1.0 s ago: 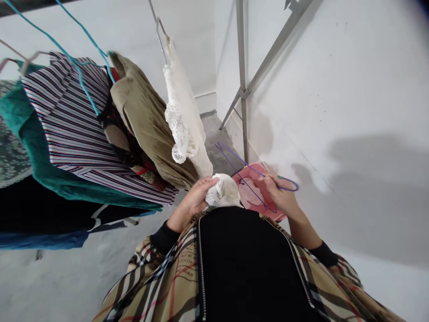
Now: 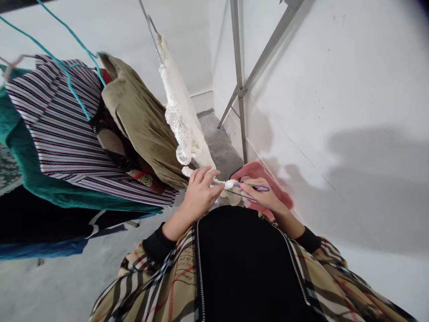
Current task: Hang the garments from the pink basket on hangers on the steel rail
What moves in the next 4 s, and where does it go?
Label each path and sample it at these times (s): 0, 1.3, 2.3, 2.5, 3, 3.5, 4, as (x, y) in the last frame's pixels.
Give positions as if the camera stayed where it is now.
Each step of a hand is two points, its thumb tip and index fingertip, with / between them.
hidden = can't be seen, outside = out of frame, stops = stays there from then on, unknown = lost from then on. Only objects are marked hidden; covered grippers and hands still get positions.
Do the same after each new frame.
cream short-sleeved top: (221, 190) (222, 191) (228, 191) (227, 191) (226, 187) (241, 184) (246, 186)
purple wire hanger: (240, 190) (240, 182) (230, 187) (229, 186) (223, 178) (235, 171) (239, 172)
left hand: (222, 190)/(225, 188) (213, 187)/(217, 181) (193, 202)/(198, 199) (193, 200)/(197, 196) (193, 191)/(197, 187) (195, 185)/(197, 182) (205, 175)/(202, 172)

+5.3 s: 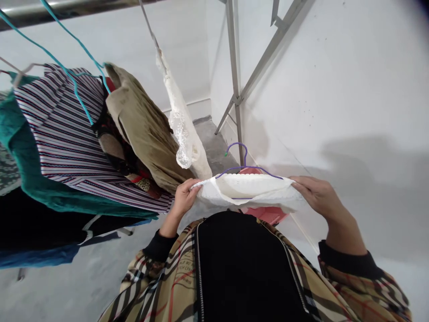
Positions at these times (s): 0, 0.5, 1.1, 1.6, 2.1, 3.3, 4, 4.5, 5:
cream short-sleeved top: (247, 194) (265, 183) (246, 82) (219, 100) (229, 139) stops
purple wire hanger: (244, 172) (278, 146) outside (225, 51) (215, 34) stops
white top with blue trim: (248, 198) (248, 198) (248, 198) (248, 198) (248, 198) (248, 198) (247, 195) (232, 198) (218, 197)
left hand: (201, 185)/(203, 184) (188, 178)/(188, 175) (202, 193)/(199, 185) (204, 201)/(202, 196) (206, 207)/(203, 203) (231, 206)/(227, 207) (219, 213)/(214, 216) (232, 188)/(238, 196) (219, 197)/(222, 198)
right hand: (293, 185)/(286, 182) (333, 166)/(329, 163) (294, 53)/(289, 43) (240, 88)/(238, 76) (241, 174)/(239, 167) (248, 193)/(249, 191) (244, 188)/(244, 188) (247, 199)/(241, 203) unknown

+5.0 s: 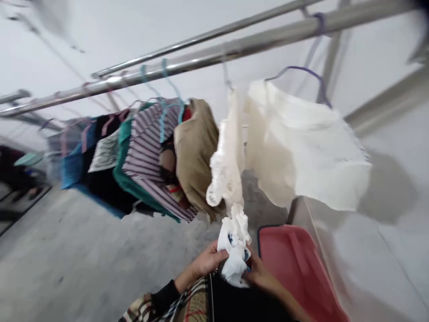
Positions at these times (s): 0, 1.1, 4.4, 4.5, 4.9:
white top with blue trim: (235, 246) (84, 284) (91, 191) (91, 193) (82, 210)
pale pinkish-white hanger: hidden hidden (80, 174) (82, 176) (70, 195)
left hand: (233, 253)/(237, 251) outside (70, 201)/(79, 200) (69, 204)/(78, 204) (67, 213)/(76, 206)

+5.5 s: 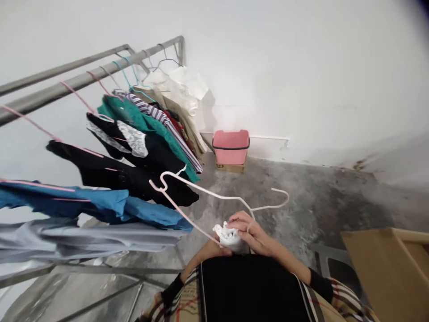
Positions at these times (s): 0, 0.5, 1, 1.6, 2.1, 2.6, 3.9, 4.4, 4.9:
white top with blue trim: (230, 238) (230, 170) (229, 130) (217, 116) (223, 107) (225, 96) (232, 116) (225, 114) (235, 106)
pale pinkish-white hanger: (225, 210) (306, 164) (279, 129) (242, 118) (227, 105) (235, 64) (246, 93) (232, 98) (233, 97)
left hand: (231, 254)/(235, 234) (225, 163)/(228, 163) (229, 132)/(227, 131) (208, 112)/(209, 121) (215, 102)/(215, 108) (205, 122)/(200, 124) (212, 125)/(215, 124) (219, 111)/(220, 109) unknown
right hand: (238, 232)/(226, 230) (270, 175)/(272, 174) (252, 129)/(250, 138) (245, 112)/(246, 118) (231, 107)/(233, 107) (232, 73)/(235, 76) (247, 97)/(253, 97) (233, 102)/(235, 104) (239, 99)/(241, 102)

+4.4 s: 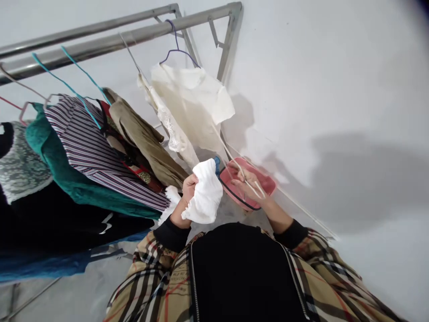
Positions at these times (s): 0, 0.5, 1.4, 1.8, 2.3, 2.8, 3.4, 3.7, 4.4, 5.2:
white top with blue trim: (203, 192) (215, 203) (232, 196) (234, 201) (220, 203) (217, 196) (225, 204) (212, 198) (218, 199) (221, 193)
pale pinkish-white hanger: (238, 170) (230, 178) (235, 176) (254, 170) (270, 191) (249, 203) (238, 194) (236, 185) (242, 188) (214, 181)
right hand: (231, 180)/(239, 181) (233, 196)/(242, 192) (227, 197)/(240, 195) (248, 181)/(262, 184) (279, 187)/(271, 192) (250, 197)/(249, 204) (243, 188)/(241, 187) (253, 184)/(258, 177) unknown

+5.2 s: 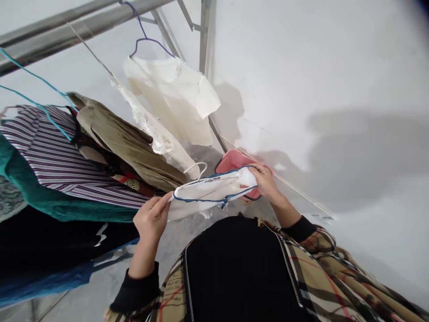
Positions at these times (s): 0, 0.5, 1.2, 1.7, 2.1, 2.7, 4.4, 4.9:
white top with blue trim: (213, 192) (206, 194) (223, 191) (210, 197) (215, 206) (248, 122) hidden hidden
pale pinkish-white hanger: (204, 181) (198, 181) (225, 163) (207, 177) (211, 170) (240, 69) hidden hidden
left hand: (168, 199)/(172, 192) (173, 198)/(177, 194) (154, 187)/(156, 185) (169, 186)/(169, 184) (171, 200)/(171, 192) (176, 211)/(177, 204) (186, 207)/(183, 200) (129, 249)/(114, 256)
right hand: (247, 169)/(244, 169) (241, 184)/(238, 176) (260, 174)/(256, 173) (245, 191)/(241, 189) (255, 187)/(255, 184) (268, 100)/(274, 95) unknown

